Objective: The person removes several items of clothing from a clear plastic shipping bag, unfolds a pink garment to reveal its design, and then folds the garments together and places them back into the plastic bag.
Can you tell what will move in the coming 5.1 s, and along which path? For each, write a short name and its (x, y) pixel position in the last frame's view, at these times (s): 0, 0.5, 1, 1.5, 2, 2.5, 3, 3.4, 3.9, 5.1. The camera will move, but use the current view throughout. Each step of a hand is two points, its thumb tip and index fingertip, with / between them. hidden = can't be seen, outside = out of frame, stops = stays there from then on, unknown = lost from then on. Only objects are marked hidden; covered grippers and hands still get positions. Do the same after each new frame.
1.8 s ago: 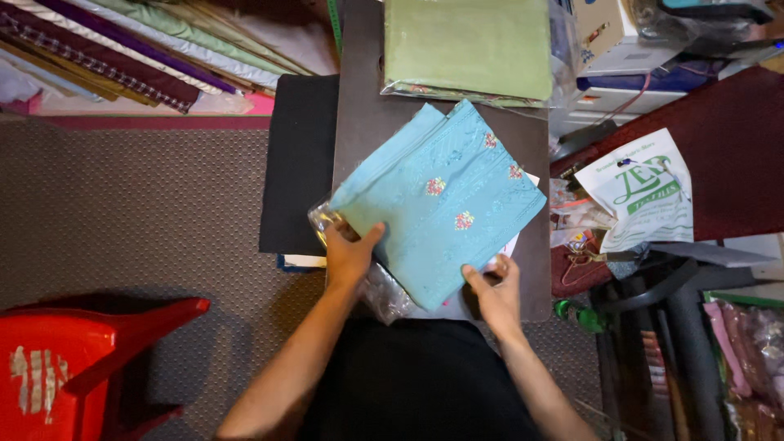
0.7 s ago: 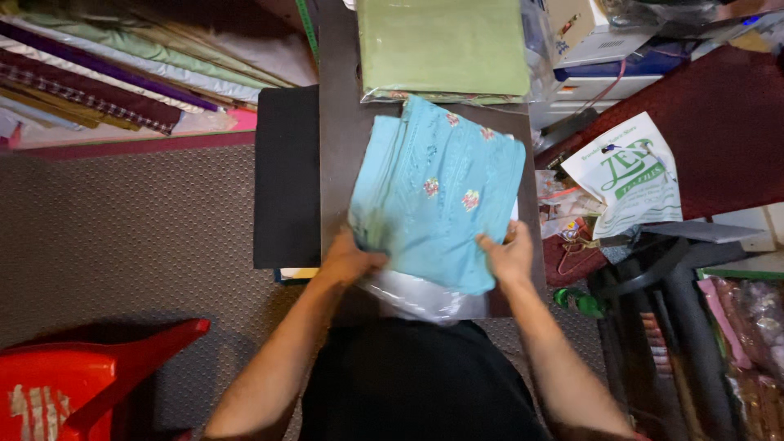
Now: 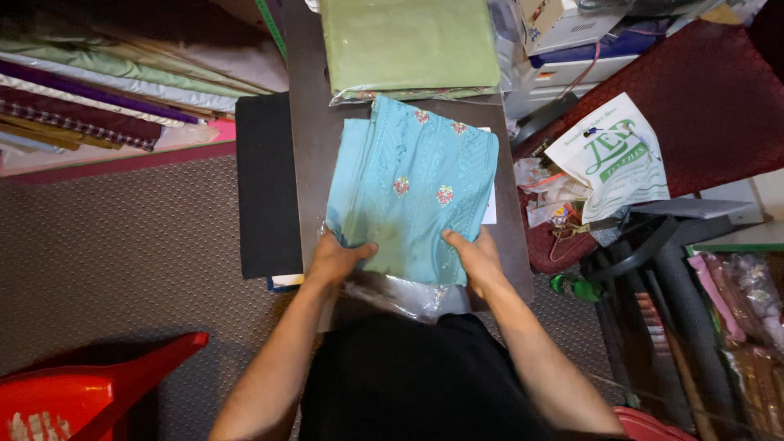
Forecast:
turquoise embroidered folded garment: (414, 190) (414, 196) (439, 201) (448, 227) (496, 255) (498, 262) (495, 262) (496, 264) (432, 279) (390, 196)
clear plastic zipper bag: (392, 288) (392, 288) (392, 288) (367, 252) (283, 170) (329, 140) (325, 143) (323, 142) (322, 130) (353, 151)
left hand: (386, 251)/(349, 231) (395, 256)/(374, 228) (444, 302)/(452, 253) (347, 219)/(342, 197) (373, 141)/(382, 148) (363, 242)/(341, 194) (345, 224)/(336, 219) (334, 227)/(335, 219) (354, 211)/(355, 208) (442, 238)/(449, 224)
right hand: (437, 230)/(452, 230) (445, 251)/(469, 224) (410, 229)/(444, 210) (451, 241)/(472, 213) (500, 283)/(512, 246) (498, 276)/(510, 245) (497, 276)/(509, 248) (496, 279)/(509, 248) (525, 311)/(467, 271) (449, 251)/(440, 234)

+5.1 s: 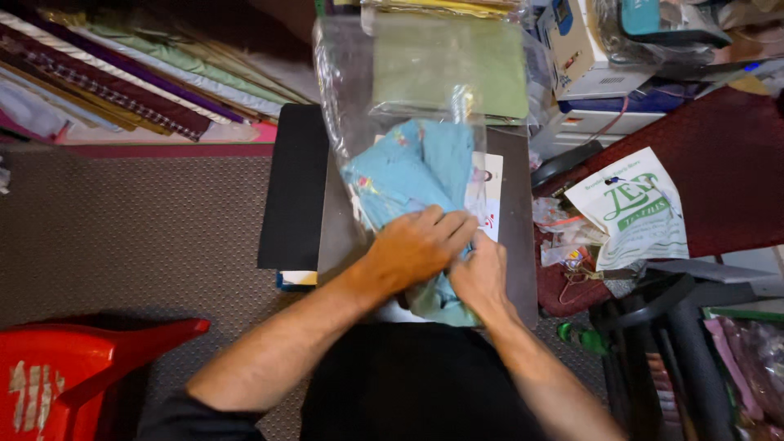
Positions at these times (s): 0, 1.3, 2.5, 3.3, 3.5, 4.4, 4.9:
turquoise embroidered folded garment: (416, 196) (496, 200) (484, 209) (482, 207) (480, 207) (468, 199) (471, 200)
clear plastic zipper bag: (398, 129) (500, 158) (487, 204) (482, 207) (478, 203) (467, 201) (471, 201)
left hand: (461, 232)/(469, 222) (431, 243)/(438, 227) (439, 295)/(437, 285) (426, 282)/(424, 260) (434, 273)/(427, 255) (414, 286)/(408, 269) (417, 285)/(410, 271)
right hand: (464, 256)/(457, 239) (475, 242)/(539, 199) (485, 256)/(511, 244) (486, 205)/(500, 194) (436, 204)/(467, 176) (413, 230)/(426, 183) (454, 216)/(484, 181)

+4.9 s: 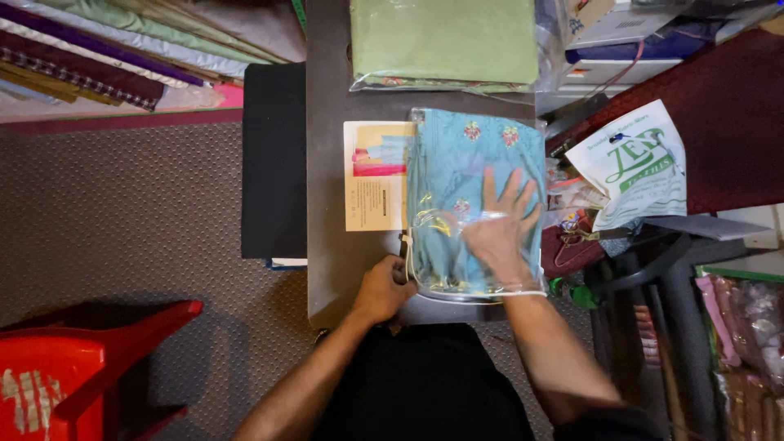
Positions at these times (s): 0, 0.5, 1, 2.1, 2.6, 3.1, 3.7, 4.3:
turquoise embroidered folded garment: (475, 200) (475, 209) (468, 205) (475, 188) (467, 193) (460, 164) (476, 190) (479, 194)
clear plastic zipper bag: (475, 202) (473, 211) (468, 208) (475, 191) (467, 196) (458, 166) (474, 193) (479, 196)
printed product card with model photo: (376, 176) (376, 176) (378, 186) (382, 200) (268, 189) (538, 261) (614, 337) (580, 335)
left hand: (416, 286)/(407, 268) (419, 284)/(410, 272) (387, 191)/(362, 136) (372, 188)/(360, 165) (207, 204)/(182, 176) (437, 254)/(427, 235) (463, 291)/(462, 279) (483, 291)/(475, 285)
right hand: (454, 212)/(488, 171) (412, 269)/(472, 219) (441, 294)/(486, 250) (427, 270)/(478, 223) (425, 284)/(486, 230) (559, 305)/(540, 300) (578, 371)/(589, 358) (542, 366)/(552, 351)

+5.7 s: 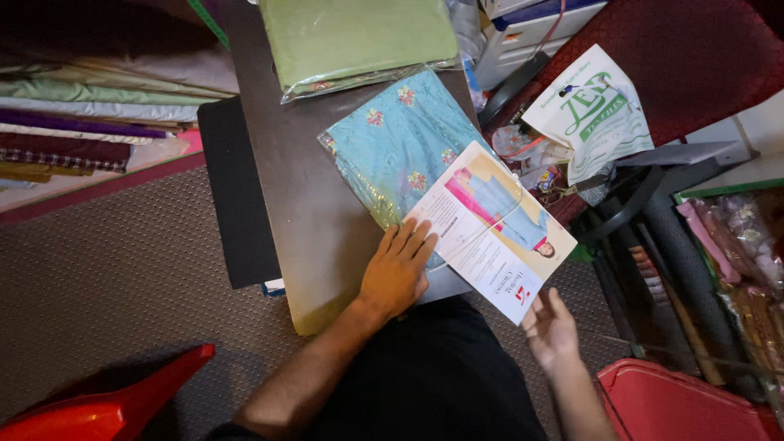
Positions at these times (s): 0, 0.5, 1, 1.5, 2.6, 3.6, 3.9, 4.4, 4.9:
turquoise embroidered folded garment: (402, 153) (421, 168) (407, 169) (407, 170) (408, 172) (395, 165) (395, 163) (397, 164) (410, 191)
clear plastic zipper bag: (412, 169) (421, 168) (407, 169) (407, 170) (408, 172) (395, 165) (395, 163) (397, 164) (410, 191)
printed product card with model photo: (490, 230) (426, 173) (404, 172) (406, 172) (408, 173) (391, 167) (389, 166) (391, 167) (410, 194)
left hand: (422, 276)/(435, 236) (410, 269)/(385, 240) (373, 240)/(360, 209) (376, 236)/(370, 242) (375, 257)/(375, 276) (345, 239)/(344, 241) (343, 237)/(343, 241) (363, 247)/(355, 248) (397, 218)/(388, 199)
right hand: (552, 288)/(535, 291) (449, 245)/(455, 242) (411, 290)/(407, 263) (389, 310)/(388, 258) (397, 268)/(393, 273) (471, 248)/(476, 251) (490, 219)/(485, 228) (494, 196)/(493, 208) (525, 191)/(526, 189)

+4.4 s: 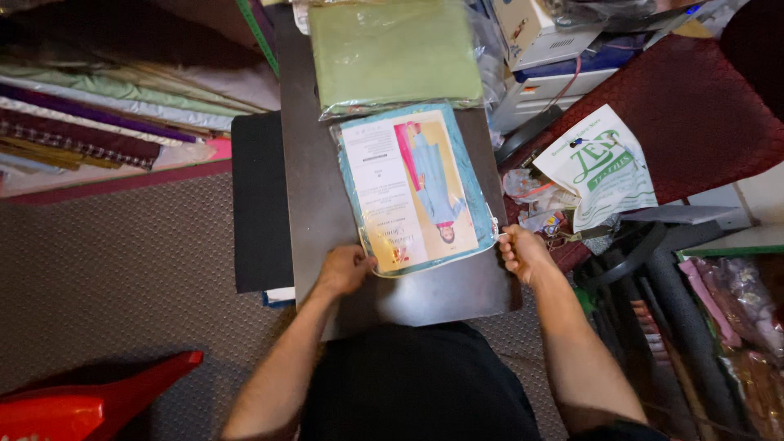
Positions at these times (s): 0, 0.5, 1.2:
turquoise embroidered folded garment: (416, 187) (427, 211) (426, 100)
clear plastic zipper bag: (416, 187) (427, 211) (426, 100)
printed product card with model photo: (410, 190) (427, 214) (430, 102)
left hand: (375, 261)/(366, 262) (413, 234)/(406, 217) (351, 122)/(341, 94)
right hand: (504, 228)/(502, 239) (534, 226)/(535, 225) (510, 99)/(512, 74)

